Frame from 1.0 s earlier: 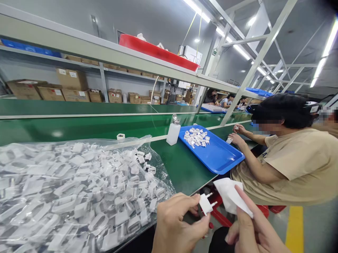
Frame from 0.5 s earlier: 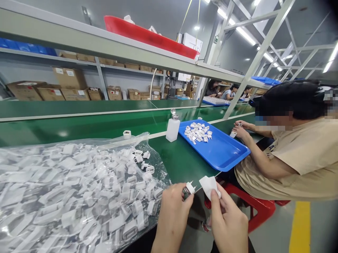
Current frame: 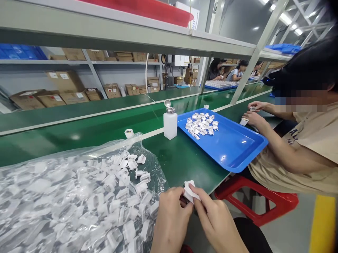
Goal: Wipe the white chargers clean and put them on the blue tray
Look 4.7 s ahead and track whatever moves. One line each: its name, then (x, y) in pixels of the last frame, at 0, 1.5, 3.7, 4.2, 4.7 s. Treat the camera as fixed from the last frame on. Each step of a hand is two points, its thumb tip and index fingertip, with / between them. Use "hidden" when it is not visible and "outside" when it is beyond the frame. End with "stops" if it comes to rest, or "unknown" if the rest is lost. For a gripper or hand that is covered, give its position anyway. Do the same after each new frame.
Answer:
white wiping cloth: (191, 188) hidden hidden hidden outside

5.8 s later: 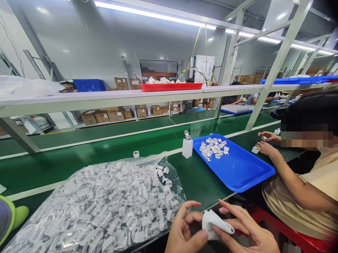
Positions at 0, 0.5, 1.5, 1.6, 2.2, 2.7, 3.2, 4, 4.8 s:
white wiping cloth: (215, 224) (222, 220) (218, 214) (217, 214) (203, 173) (194, 164) (194, 163) hidden (197, 164)
white pump dispenser bottle: (187, 146) (187, 146) (187, 146) (187, 146) (187, 146) (188, 146) (186, 148) (186, 157) (190, 156)
left hand: (205, 232)/(200, 206) (211, 223)/(205, 202) (217, 220)/(205, 196) (216, 220)/(203, 195) (192, 163)/(186, 156) (189, 145)/(187, 143) (186, 149)/(184, 146) (184, 157)/(182, 153) (186, 156)/(186, 150)

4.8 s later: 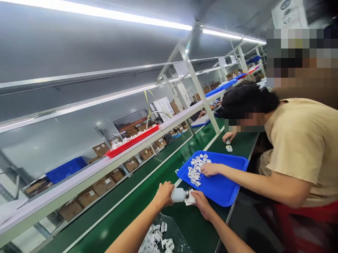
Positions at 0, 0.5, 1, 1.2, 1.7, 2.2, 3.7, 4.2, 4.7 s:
white wiping cloth: (191, 198) (192, 197) (192, 196) (192, 195) (192, 194) (193, 192) (190, 199) (191, 224) (200, 240)
white pump dispenser bottle: (178, 195) (179, 194) (180, 194) (181, 193) (180, 191) (179, 192) (175, 181) stops
left hand: (175, 196)/(174, 190) (173, 196)/(172, 190) (173, 196)/(172, 190) (171, 196)/(173, 190) (172, 196)/(174, 190) (177, 194)/(175, 192) outside/(186, 252) (184, 231)/(193, 234) (190, 242)/(196, 246)
right hand: (188, 189)/(187, 189) (189, 188)/(188, 187) (190, 187)/(189, 185) (191, 187)/(190, 185) (191, 187)/(190, 186) (192, 185)/(190, 184) (189, 204)/(188, 194) (190, 233)/(190, 213) (197, 233)/(197, 233)

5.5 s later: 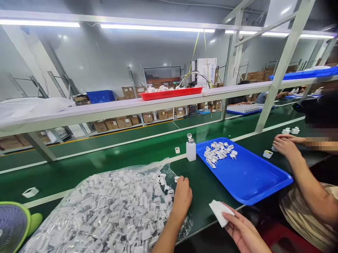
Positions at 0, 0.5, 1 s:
left hand: (185, 187)/(188, 185) (197, 189)/(194, 185) (207, 202)/(205, 198)

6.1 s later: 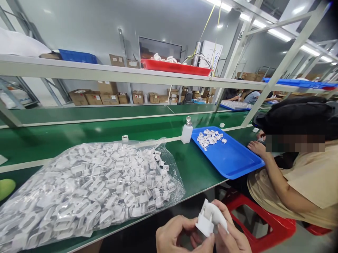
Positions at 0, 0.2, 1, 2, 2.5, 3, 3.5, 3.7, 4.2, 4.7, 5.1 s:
white wiping cloth: hidden (211, 212) (203, 201) (207, 192) (205, 191) (217, 186) (221, 187) (222, 188) (221, 188) (221, 190) (217, 190)
white two-pin charger: hidden (203, 223) (198, 209) (208, 218) (201, 209) (194, 201) (196, 204) (195, 203) (195, 204) (194, 203) (202, 214)

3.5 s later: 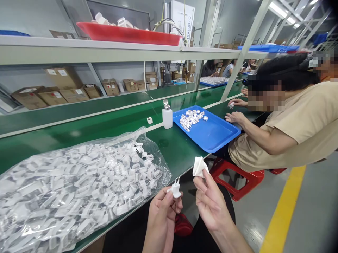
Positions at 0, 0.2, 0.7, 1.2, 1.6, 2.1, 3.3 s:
white wiping cloth: (200, 167) (200, 167) (200, 167) (200, 169) (197, 169) (194, 172) (192, 177)
white two-pin charger: (176, 190) (175, 190) (175, 190) (173, 190) (181, 198) (202, 223) (210, 232)
left hand: (173, 188)/(179, 191) (172, 188)/(179, 190) (172, 189)/(177, 191) (172, 190)/(176, 191) (179, 198)/(183, 195) (205, 246)/(202, 209) (215, 250)/(212, 210)
right hand: (205, 169)/(206, 177) (205, 169)/(203, 172) (204, 171)/(201, 170) (204, 171)/(204, 172) (200, 168)/(198, 171) (199, 169)/(195, 176) (193, 174)/(195, 182)

